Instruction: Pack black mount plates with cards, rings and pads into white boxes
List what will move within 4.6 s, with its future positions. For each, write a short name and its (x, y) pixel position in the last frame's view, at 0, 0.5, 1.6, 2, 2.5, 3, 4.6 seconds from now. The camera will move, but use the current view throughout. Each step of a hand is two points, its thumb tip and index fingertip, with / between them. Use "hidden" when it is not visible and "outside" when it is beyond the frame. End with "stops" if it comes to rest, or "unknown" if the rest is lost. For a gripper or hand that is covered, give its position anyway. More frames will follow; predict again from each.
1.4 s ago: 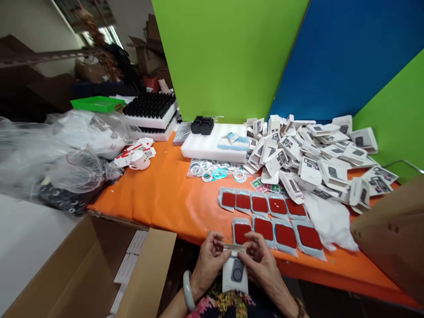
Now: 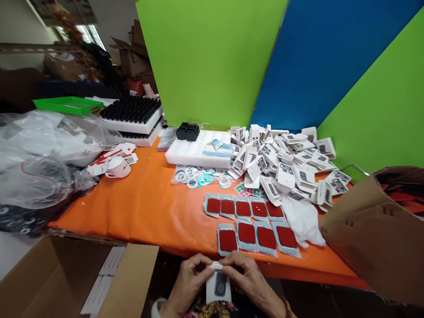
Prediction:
white product box: (219, 284) (213, 244) (158, 216) stops
white product box: (270, 190) (270, 190) (273, 191) (219, 271) (207, 261) (202, 258) hidden
bagged mount plate with red pad: (227, 239) (227, 239) (227, 239) (227, 239) (227, 239) (226, 242) (231, 261)
left hand: (215, 268)/(214, 269) (219, 248)/(211, 224) (206, 218)/(205, 214) (212, 237)/(234, 265) (207, 246)/(218, 249) (200, 244)/(213, 250) unknown
right hand: (223, 266)/(222, 271) (223, 234)/(221, 229) (275, 204)/(275, 201) (244, 269)/(235, 278) (230, 241)/(222, 223) (226, 241)/(223, 232) (229, 266)/(227, 254)

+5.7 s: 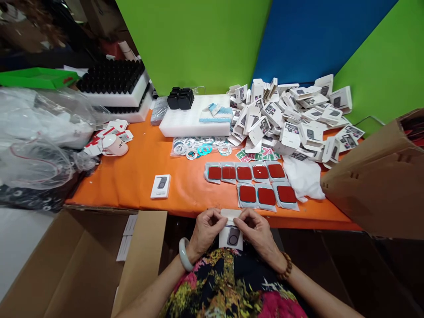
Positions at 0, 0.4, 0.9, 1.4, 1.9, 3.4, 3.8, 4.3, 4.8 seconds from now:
white product box: (231, 231) (231, 237) (231, 236) (231, 236) (182, 187) (160, 185) stops
white product box: hidden hidden hidden hidden hidden (191, 203) (201, 203) (196, 210) (212, 215)
bagged mount plate with red pad: (214, 173) (214, 173) (214, 173) (214, 173) (214, 173) (205, 183) (205, 173) (212, 180) (217, 180)
bagged mount plate with red pad: (229, 173) (229, 173) (229, 173) (229, 173) (229, 173) (229, 173) (229, 173) (228, 185) (227, 195)
left hand: (227, 218)/(223, 222) (229, 223)/(227, 223) (227, 217)/(225, 221) (231, 226)/(229, 224) (191, 190)/(183, 174) (194, 196)/(193, 188) (202, 197)/(202, 190) (202, 205)/(202, 199) (217, 212)/(221, 207)
right hand: (234, 218)/(241, 223) (237, 225)/(236, 227) (232, 217)/(237, 223) (235, 227)/(233, 222) (242, 166)/(239, 159) (207, 186)/(203, 174) (204, 174)/(205, 168) (221, 177)/(226, 177) (222, 187)/(222, 182)

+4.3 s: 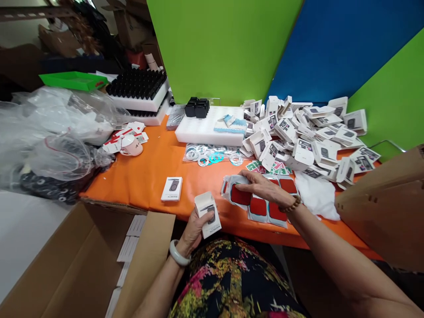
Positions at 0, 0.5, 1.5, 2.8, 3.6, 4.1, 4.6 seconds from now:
white product box: (208, 216) (226, 223) (239, 245) (240, 244) (236, 248) stops
bagged mount plate with red pad: (240, 194) (239, 205) (238, 216) (237, 224) hidden hidden hidden
left hand: (216, 212)/(214, 206) (231, 220)/(234, 216) (248, 251)/(248, 235) (235, 240)/(232, 223) (230, 235)/(234, 234) (234, 232)/(231, 230) (235, 227)/(230, 226)
right hand: (236, 186)/(241, 186) (238, 195)/(236, 191) (239, 211)/(240, 202) (245, 222)/(246, 224) (240, 238)/(237, 235) (239, 233)/(236, 235) (237, 226)/(240, 231)

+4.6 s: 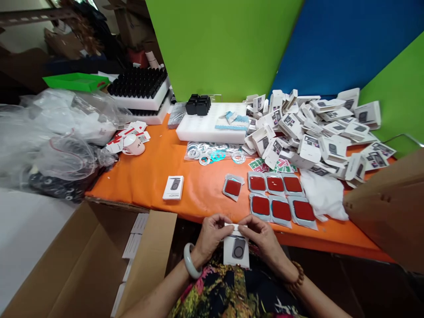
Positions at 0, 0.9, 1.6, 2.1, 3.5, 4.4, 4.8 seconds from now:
white product box: (237, 247) (210, 206) (170, 185) stops
white product box: (272, 154) (272, 154) (276, 150) (213, 208) (237, 235) (239, 240) (239, 242)
bagged mount plate with red pad: (233, 187) (233, 187) (233, 187) (232, 187) (239, 207) (239, 222) hidden
left hand: (235, 227)/(231, 226) (216, 209)/(208, 189) (194, 188)/(184, 173) (219, 205)/(219, 201) (249, 239)/(246, 229) (236, 242)/(234, 222) (236, 242)/(237, 232)
right hand: (238, 227)/(241, 231) (234, 195)/(234, 186) (286, 154)/(278, 151) (233, 180)/(233, 173) (238, 200)/(231, 192) (245, 222)/(244, 219) (238, 228)/(243, 239)

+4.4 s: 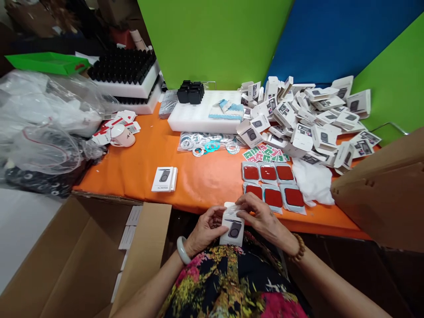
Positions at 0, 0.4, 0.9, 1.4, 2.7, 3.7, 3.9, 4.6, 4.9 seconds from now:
white product box: (233, 227) (232, 229) (230, 228) (231, 227) (228, 222) (162, 175) stops
white product box: (250, 134) (250, 134) (250, 134) (250, 134) (250, 134) (245, 135) (210, 181) (219, 205) (210, 207)
bagged mount plate with red pad: (253, 192) (253, 192) (253, 192) (253, 192) (253, 192) (253, 192) (253, 192) (236, 203) (238, 196)
left hand: (229, 229)/(227, 210) (229, 229)/(230, 219) (225, 220)/(229, 220) (228, 213)/(224, 206) (233, 222)/(226, 203) (187, 166)/(174, 154) (215, 178)/(213, 173) (224, 195)/(225, 199) (217, 200)/(216, 201)
right hand: (238, 210)/(237, 207) (232, 215)/(236, 226) (238, 220)/(235, 222) (235, 213)/(236, 208) (230, 210)/(229, 210) (247, 142)/(250, 142) (221, 181)/(222, 179) (238, 203)/(235, 194) (237, 192)/(239, 191)

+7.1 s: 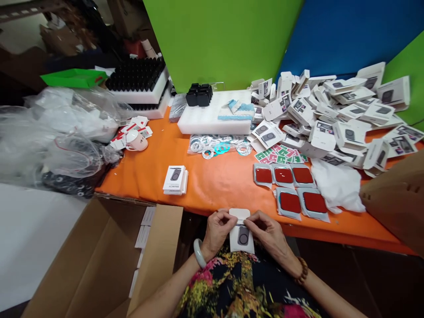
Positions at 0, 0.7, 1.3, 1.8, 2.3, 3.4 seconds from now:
white product box: (241, 234) (244, 236) (246, 236) (188, 180) (169, 177) (169, 175)
white product box: (268, 134) (268, 134) (268, 134) (268, 134) (268, 134) (259, 133)
left hand: (238, 218)/(236, 221) (241, 218)/(238, 217) (244, 228)/(241, 220) (198, 185)/(186, 164) (176, 169)/(174, 172) (234, 189)/(221, 169)
right hand: (245, 220)/(248, 225) (245, 218)/(248, 221) (247, 222)/(246, 224) (217, 184)/(215, 176) (176, 184)/(173, 175) (267, 129)/(264, 132)

